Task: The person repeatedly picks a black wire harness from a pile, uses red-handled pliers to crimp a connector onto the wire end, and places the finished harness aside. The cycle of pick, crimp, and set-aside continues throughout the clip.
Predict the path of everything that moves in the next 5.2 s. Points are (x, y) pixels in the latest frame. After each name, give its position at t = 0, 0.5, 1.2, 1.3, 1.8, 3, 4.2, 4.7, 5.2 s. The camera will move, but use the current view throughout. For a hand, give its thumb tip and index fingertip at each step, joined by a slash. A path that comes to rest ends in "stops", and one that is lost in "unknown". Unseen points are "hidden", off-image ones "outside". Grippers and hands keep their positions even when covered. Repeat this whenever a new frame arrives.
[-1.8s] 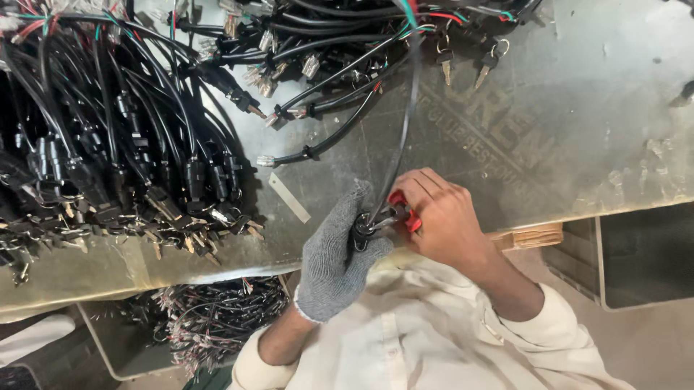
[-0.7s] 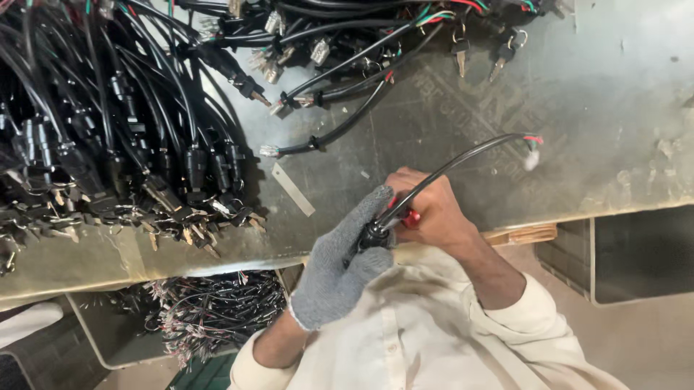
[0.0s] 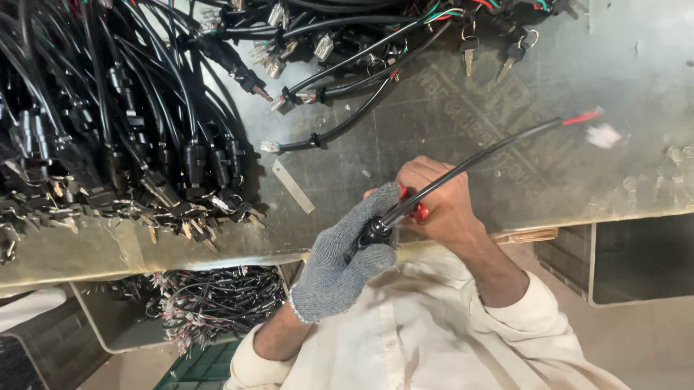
red and yellow pliers: (413, 209) (393, 188) (437, 97) stops
black wire harness with key switch: (445, 178) (353, 182) hidden hidden hidden hidden hidden hidden hidden
black wire harness with key switch: hidden hidden (618, 106) (572, 161) (405, 210) (374, 151) (359, 216) (354, 197) (354, 246)
left hand: (390, 255)/(385, 193) (352, 219)/(333, 189) (457, 224)/(451, 160) (489, 218)/(493, 194) (358, 149)/(377, 147) (380, 209)/(388, 177) (392, 219)/(372, 179) (402, 220)/(398, 198) (398, 256)/(408, 223)
right hand: (383, 207)/(403, 189) (380, 197)/(405, 167) (599, 142)/(553, 90) (612, 181)/(555, 154) (408, 257)/(425, 235) (415, 160)/(394, 148) (406, 220)/(398, 191) (407, 211)/(408, 218) (413, 241)/(392, 228)

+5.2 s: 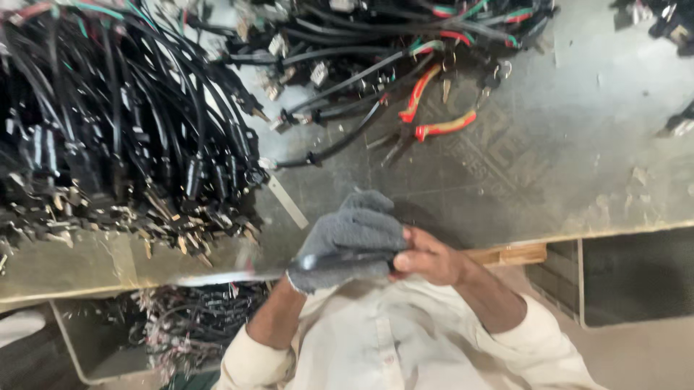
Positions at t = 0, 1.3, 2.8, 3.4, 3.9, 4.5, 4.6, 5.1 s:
red and yellow pliers: (420, 120) (420, 120) (414, 128) (408, 227) (404, 229) (409, 240) (407, 241) (400, 234)
black wire harness with key switch: (345, 260) (389, 225) (343, 184) (406, 198) (395, 200) (391, 191) stops
left hand: (386, 268)/(395, 236) (387, 243)/(373, 194) (344, 241)/(341, 217) (396, 271)/(369, 205) (384, 269)/(361, 200) (376, 250)/(355, 211) (369, 244)/(354, 209) (373, 262)/(363, 209)
right hand: (402, 256)/(382, 245) (411, 223)/(394, 198) (411, 149)/(422, 111) (407, 231)/(396, 205) (391, 230)/(398, 211) (403, 239)/(412, 225) (402, 242)/(410, 226) (384, 236)/(394, 218)

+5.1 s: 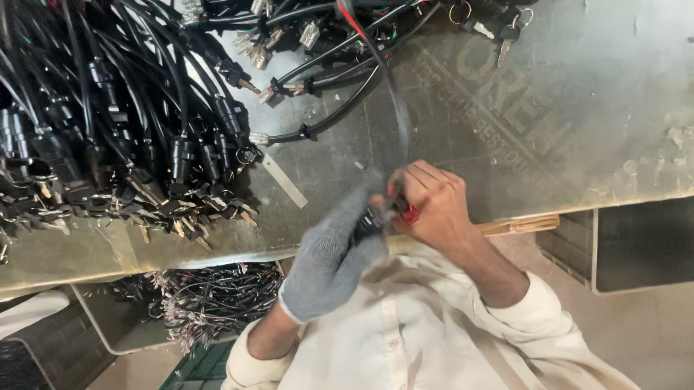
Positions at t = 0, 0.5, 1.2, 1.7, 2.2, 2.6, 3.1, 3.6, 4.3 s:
red and yellow pliers: (406, 209) (407, 139) (416, 130) stops
black wire harness with key switch: (399, 163) (198, 221) hidden hidden hidden hidden hidden hidden hidden
black wire harness with key switch: hidden hidden outside (489, 162) (370, 190) (472, 248) (449, 174) (332, 213) (315, 193)
left hand: (377, 241)/(364, 185) (241, 208)/(188, 163) (398, 174)/(358, 117) (389, 174)/(386, 140) (344, 187)/(361, 173) (436, 241)/(453, 217) (383, 206)/(405, 197) (384, 209)/(361, 177) (392, 215)/(364, 166)
right hand: (389, 212)/(399, 192) (391, 154)/(407, 104) outside (491, 202)/(434, 221) (388, 220)/(393, 207) (561, 222)/(501, 210) (692, 124)/(622, 74) (414, 199)/(398, 171) (397, 211)/(393, 187)

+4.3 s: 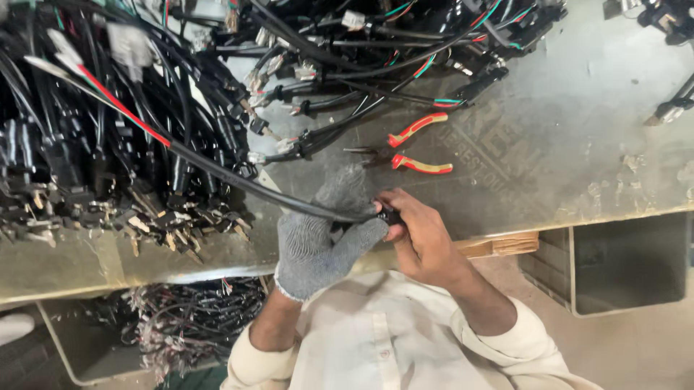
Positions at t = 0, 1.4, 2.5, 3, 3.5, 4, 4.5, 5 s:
red and yellow pliers: (404, 152) (404, 152) (401, 217) (396, 223) (389, 231) (381, 210) (407, 148) (407, 148)
black wire harness with key switch: (309, 208) (329, 149) (396, 192) (394, 177) (399, 196) (389, 172) (158, 135) hidden
left hand: (381, 229)/(355, 183) (343, 192)/(351, 163) (374, 255)/(353, 186) (364, 237)/(349, 191) (374, 258)/(373, 208) (362, 223)/(345, 177) (250, 187)/(200, 149) (418, 215)/(426, 199)
right hand: (386, 225)/(382, 203) (372, 215)/(389, 160) (388, 225)/(388, 202) (395, 223)/(399, 210) (371, 231)/(383, 214) (384, 221)/(386, 199) (428, 51)/(427, 37) (558, 174)/(512, 188)

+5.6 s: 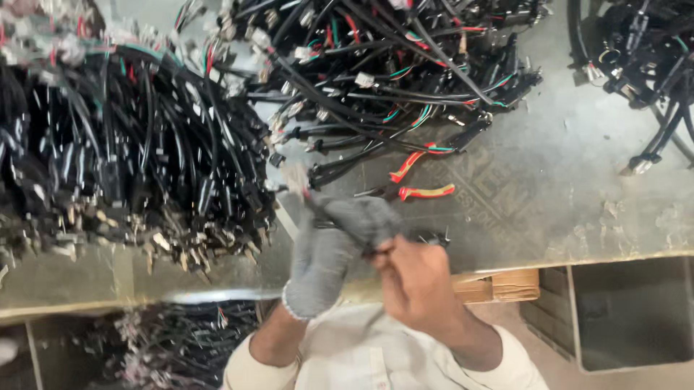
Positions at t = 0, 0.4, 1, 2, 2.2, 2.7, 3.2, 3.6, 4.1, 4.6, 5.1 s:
red and yellow pliers: (408, 184) (408, 184) (408, 184) (408, 184) (408, 184) (408, 184) (408, 184) (404, 195) (395, 247) (397, 249) (405, 260)
black wire harness with key switch: (363, 236) (431, 290) (397, 276) (323, 228) (329, 222) (358, 260) (355, 187) (386, 198) (402, 218) (384, 218) (408, 212)
left hand: (339, 245)/(354, 226) (448, 312)/(444, 268) (393, 271)/(404, 287) (378, 251)/(356, 212) (382, 251)/(373, 226) (384, 302)/(385, 278) (371, 235)/(375, 207) (354, 243)/(363, 228) (356, 260)/(353, 214) (380, 275)/(355, 222) (358, 271)/(364, 231)
right hand: (373, 265)/(376, 257) (489, 269)/(449, 290) (509, 179)/(472, 175) (392, 252)/(383, 224) (387, 245)/(386, 244) (386, 283)/(385, 272) (383, 232)/(385, 207) (396, 214)/(411, 184) (378, 247)/(391, 233) (388, 262)/(395, 239) (397, 264)/(407, 251)

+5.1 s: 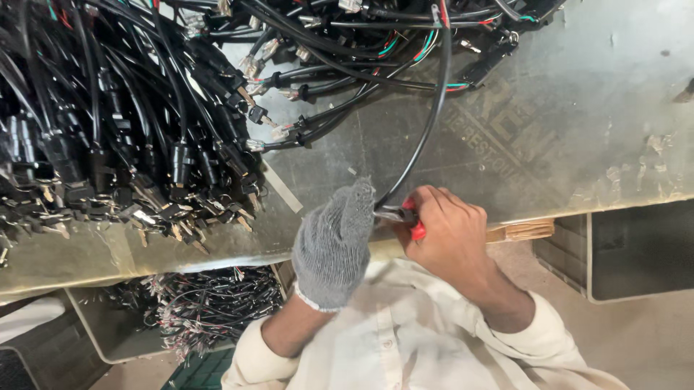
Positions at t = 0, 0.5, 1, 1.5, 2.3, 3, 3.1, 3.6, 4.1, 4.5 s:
red and yellow pliers: (409, 218) (393, 212) (390, 206) (409, 136) stops
black wire harness with key switch: (412, 163) (405, 164) (394, 159) (45, 144) hidden hidden hidden hidden hidden hidden
black wire harness with key switch: hidden hidden hidden hidden (523, 174) (332, 200) (396, 249) (468, 250) (336, 202) (315, 216)
left hand: (358, 230)/(362, 188) (381, 231)/(362, 182) (374, 215)/(360, 173) (93, 214)/(62, 176) (400, 190)/(414, 180) (387, 249)/(386, 195) (434, 276)/(420, 207) (411, 256)/(412, 245) (370, 198)/(361, 175) (383, 216)/(331, 151)
right hand: (402, 219)/(411, 205) (384, 215)/(393, 197) (386, 209)/(391, 183) (455, 43)/(484, 16) (487, 221)/(451, 220) (395, 216)/(403, 194) (430, 263)/(417, 238) outside/(685, 238) (386, 213)/(384, 180) (401, 202)/(385, 176)

